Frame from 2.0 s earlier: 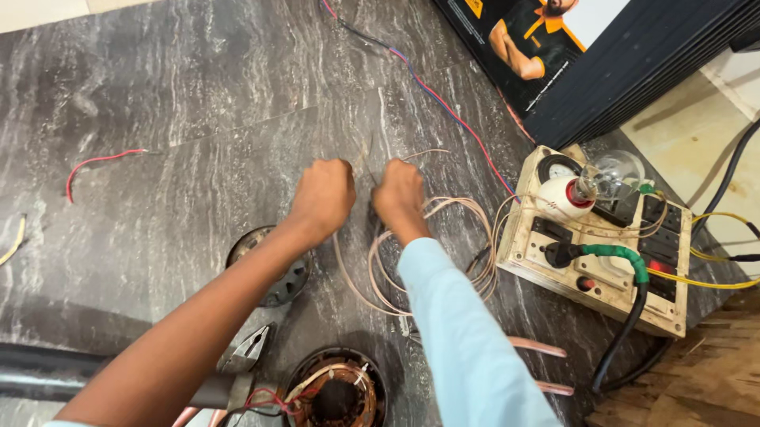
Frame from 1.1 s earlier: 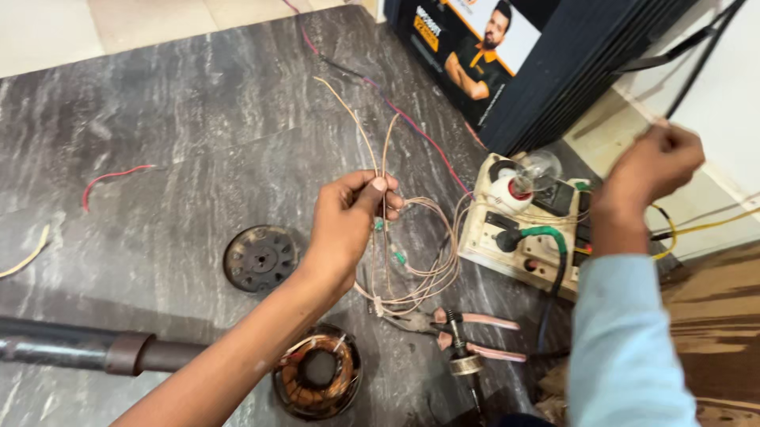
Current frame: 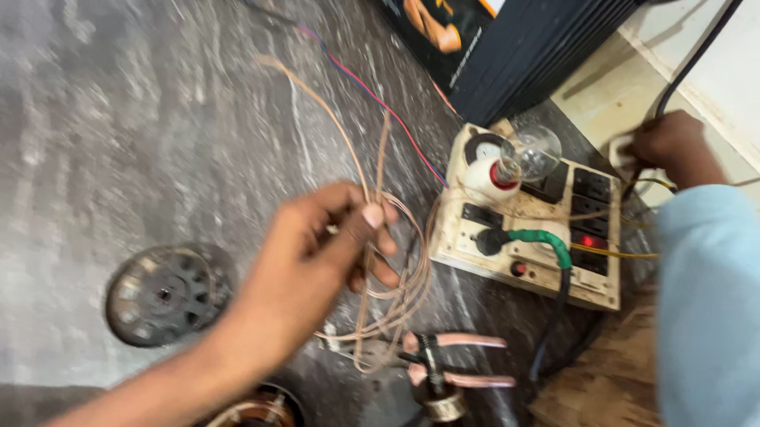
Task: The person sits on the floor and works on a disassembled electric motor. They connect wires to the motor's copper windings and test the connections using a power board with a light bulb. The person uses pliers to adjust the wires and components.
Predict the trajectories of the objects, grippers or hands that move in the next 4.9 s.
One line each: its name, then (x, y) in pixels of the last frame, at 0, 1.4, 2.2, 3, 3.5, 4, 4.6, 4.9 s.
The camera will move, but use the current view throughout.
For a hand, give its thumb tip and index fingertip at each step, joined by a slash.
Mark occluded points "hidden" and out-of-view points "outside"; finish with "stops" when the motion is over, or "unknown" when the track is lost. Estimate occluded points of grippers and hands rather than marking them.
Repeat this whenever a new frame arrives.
beige two-lead test wire: (386, 255) (368, 273) (336, 321) outside outside outside outside outside
white plug with green tape: (622, 151) (613, 172) (596, 178) (642, 303) stops
left hand: (383, 218)/(395, 232) (315, 259)/(337, 267) (273, 329)/(301, 337) outside outside outside outside outside
right hand: (613, 142)/(623, 144) (612, 165)/(626, 177) (586, 175)/(601, 163) outside outside outside (607, 414)/(569, 403) (463, 417)/(454, 410)

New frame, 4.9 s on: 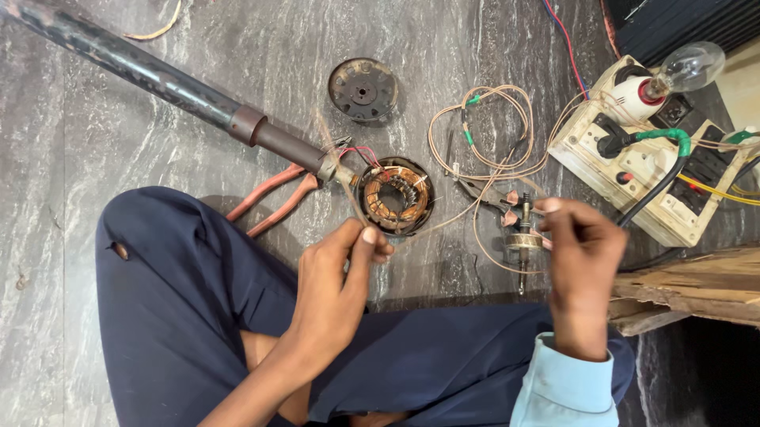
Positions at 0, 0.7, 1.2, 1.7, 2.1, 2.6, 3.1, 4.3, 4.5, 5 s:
beige two-lead test wire: (487, 176) (478, 173) (470, 168) (470, 168) (469, 169) (471, 170) (477, 170) stops
left hand: (371, 227)/(378, 239) (268, 199)/(274, 186) (283, 124)/(284, 127) (313, 135)/(323, 127) (320, 134)/(319, 134) (383, 219)/(374, 221) (382, 193)/(371, 199) (377, 189)/(371, 188) stops
right hand: (550, 203)/(542, 202) (510, 232)/(506, 223) (511, 236)/(506, 229) (502, 231)/(496, 228) (501, 232)/(494, 230) (499, 233)/(493, 234) (495, 238)/(490, 242) (468, 238)/(470, 243) stops

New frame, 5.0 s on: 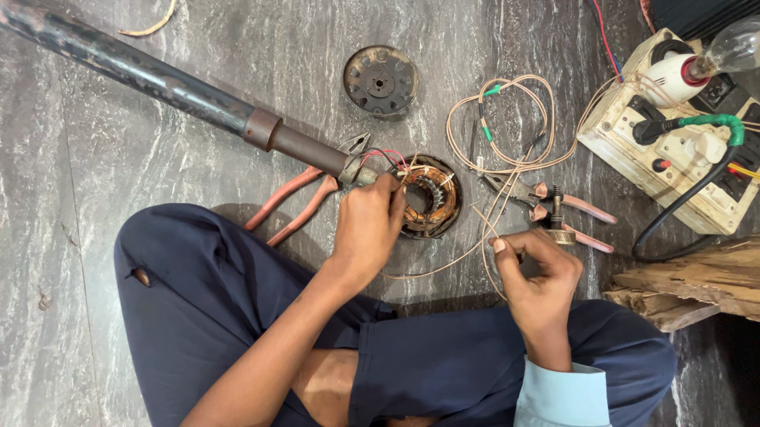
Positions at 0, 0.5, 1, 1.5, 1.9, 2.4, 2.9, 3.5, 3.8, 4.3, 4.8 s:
right hand: (501, 243)/(503, 249) (503, 245)/(506, 248) (497, 248)/(498, 244) (497, 245)/(499, 241) (500, 247)/(504, 240) (509, 250)/(515, 240) (485, 248)/(486, 243) (480, 251)/(484, 255) (489, 247)/(494, 258) (487, 249)/(491, 247) (481, 249)/(484, 247)

